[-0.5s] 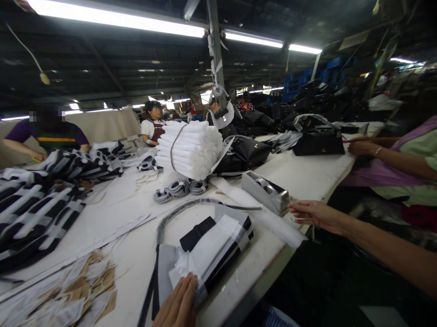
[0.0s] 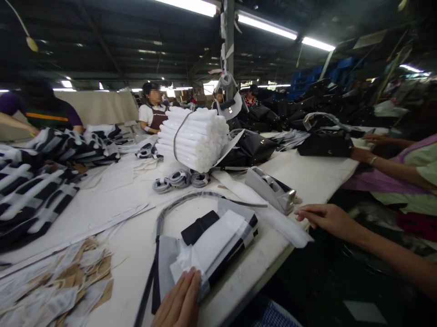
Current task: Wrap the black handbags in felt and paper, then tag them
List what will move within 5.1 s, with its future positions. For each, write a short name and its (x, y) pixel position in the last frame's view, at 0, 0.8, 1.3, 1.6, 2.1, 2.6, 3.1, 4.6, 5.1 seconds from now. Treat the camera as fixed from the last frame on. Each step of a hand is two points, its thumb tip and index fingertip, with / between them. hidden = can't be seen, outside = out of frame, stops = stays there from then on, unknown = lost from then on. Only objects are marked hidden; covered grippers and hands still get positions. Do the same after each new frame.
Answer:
black handbag wrapped in white felt: (206, 243) (206, 243) (206, 243) (206, 243) (206, 243) (206, 243) (207, 248) (178, 270) (180, 281)
strip of clear tape: (298, 216) (191, 277) (189, 275) (187, 271) (190, 263) (188, 264) (190, 264) hidden hidden
left hand: (185, 299)/(199, 275) (184, 297)/(194, 275) (186, 297)/(194, 274) (185, 293)/(193, 275) (187, 288)/(195, 273) (188, 292)/(197, 274) (186, 292)/(197, 272) outside/(60, 284) unknown
right hand: (299, 215)/(297, 219) (192, 271)/(193, 265) (192, 269)/(192, 256) (188, 273)/(185, 243) (181, 254)/(182, 239) (173, 255)/(166, 237) (173, 250)/(169, 242) (214, 196)/(207, 187) (192, 187)/(192, 183)

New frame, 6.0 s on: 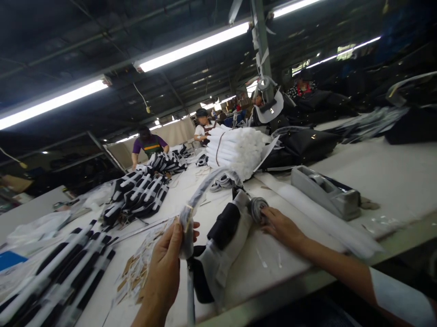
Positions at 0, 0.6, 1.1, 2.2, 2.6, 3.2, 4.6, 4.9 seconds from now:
black handbag wrapped in white felt: (223, 241) (211, 263) (219, 260) (210, 240) (214, 238) (224, 240) (214, 271) (216, 275)
coiled gray-wrapped strap: (258, 210) (228, 221) (213, 196) (188, 210) (193, 209) (198, 209) (214, 204) (212, 204)
left hand: (181, 224)/(191, 224) (183, 198)/(189, 209) (200, 201)/(197, 199) (181, 201)/(183, 208) (187, 201)/(188, 207) (190, 202)/(193, 210) (208, 212)/(209, 210) (206, 213)/(207, 212)
right hand: (264, 226)/(259, 218) (235, 214)/(235, 230) (199, 213)/(195, 212) unknown

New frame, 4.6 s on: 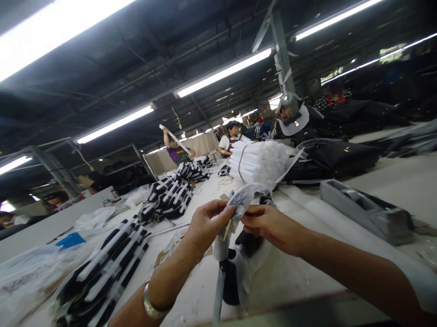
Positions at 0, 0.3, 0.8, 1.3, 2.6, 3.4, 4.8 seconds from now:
black handbag wrapped in white felt: (242, 254) (244, 257) (245, 255) (244, 252) (252, 256) (252, 252) hidden
left hand: (238, 206)/(236, 208) (237, 207)/(235, 210) (235, 202)/(221, 187) (241, 204)/(238, 204) (235, 215)/(240, 200) (240, 212)/(235, 204) unknown
right hand: (239, 223)/(239, 219) (248, 212)/(244, 208) (239, 202)/(233, 205) (253, 206)/(246, 206) (242, 206)/(239, 208) (245, 210)/(237, 204) (366, 192)/(374, 204)

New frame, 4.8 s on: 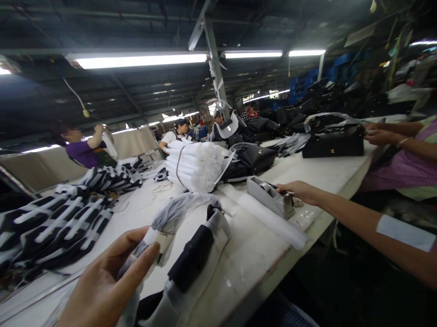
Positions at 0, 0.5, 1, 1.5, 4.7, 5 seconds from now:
black handbag wrapped in white felt: hidden (192, 269) (186, 274) (181, 293) (197, 254) (197, 256)
coiled gray-wrapped strap: hidden (166, 219) (180, 211) (175, 212) (163, 231) (163, 231)
brown hang tag with string: hidden hidden hidden hidden (40, 312) (42, 284)
small piece of clear tape: (279, 189) (293, 204) (238, 238) (162, 248) hidden hidden
right hand: (274, 185)/(277, 193) (292, 201)/(293, 204) (239, 234)/(240, 239) (160, 253)/(181, 260) (188, 240)/(181, 233) (114, 250)/(107, 238)

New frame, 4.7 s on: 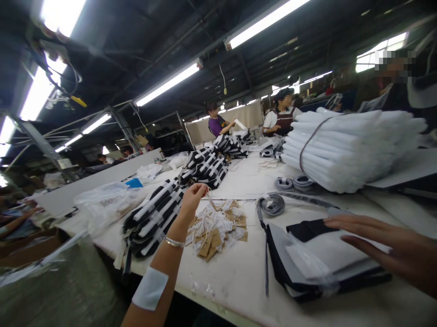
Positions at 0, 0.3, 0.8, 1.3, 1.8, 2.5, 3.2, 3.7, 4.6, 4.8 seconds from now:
brown hang tag with string: (211, 209) (227, 199) (281, 232) (363, 261) (367, 264) (308, 224) (276, 219) (276, 228) (257, 226) (255, 225)
left hand: (206, 184)/(207, 187) (233, 171)/(229, 173) (292, 191)/(284, 188) (358, 197)/(333, 198) (372, 196)/(347, 196) (261, 209)/(261, 210) (270, 214)/(272, 218) (257, 227)/(255, 227) (249, 224)/(245, 215) (246, 223)/(244, 217)
right hand: (333, 240)/(318, 225) (270, 205)/(258, 190) (306, 191)/(295, 190) (363, 210)/(313, 181) (363, 259)/(318, 224) (296, 212)/(297, 221) (270, 216)/(276, 221) (268, 224)/(267, 220) (256, 226)/(252, 220) (254, 227)/(250, 218)

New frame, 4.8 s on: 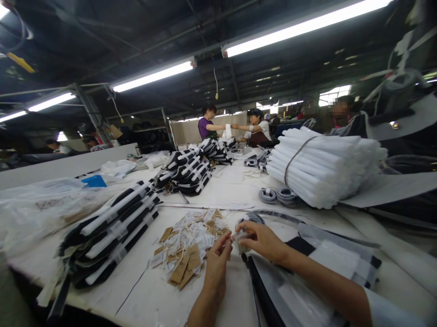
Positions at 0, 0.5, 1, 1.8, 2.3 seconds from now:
left hand: (233, 240)/(229, 232) (236, 243)/(232, 233) (242, 245)/(232, 230) (236, 246)/(226, 234) (218, 248)/(207, 237)
right hand: (242, 245)/(237, 234) (238, 241)/(237, 234) (240, 250)/(232, 223) (241, 232)/(240, 224) (242, 246)/(237, 237)

